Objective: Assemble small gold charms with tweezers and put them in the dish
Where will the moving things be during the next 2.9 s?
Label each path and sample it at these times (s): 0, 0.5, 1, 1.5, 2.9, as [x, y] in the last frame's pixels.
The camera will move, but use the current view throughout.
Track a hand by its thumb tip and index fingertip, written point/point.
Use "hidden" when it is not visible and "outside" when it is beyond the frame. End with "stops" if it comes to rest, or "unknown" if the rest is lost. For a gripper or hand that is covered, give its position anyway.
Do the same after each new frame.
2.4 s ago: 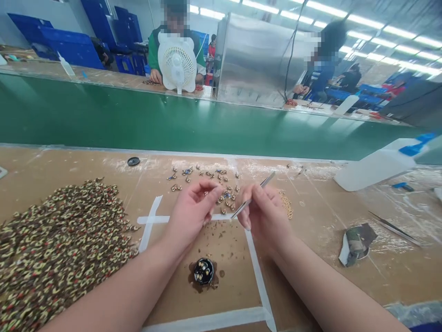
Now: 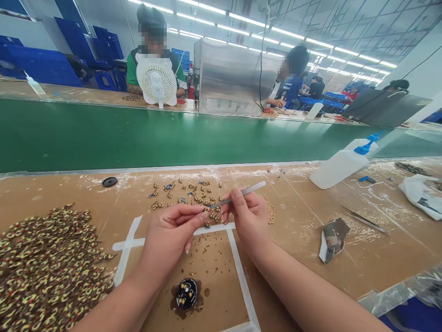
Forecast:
metal tweezers: [239, 195] [243, 189] [232, 187] [236, 184] [223, 192]
small gold charm: [210, 208] [217, 200] hidden hidden hidden
left hand: [208, 213]/[204, 213] [202, 206]/[185, 179] [164, 193]/[174, 190] [151, 197]/[151, 203] [207, 214]/[210, 212]
right hand: [233, 187]/[224, 202] [235, 180]/[229, 195] [219, 185]/[222, 198] [228, 178]/[224, 193] [216, 189]/[225, 203]

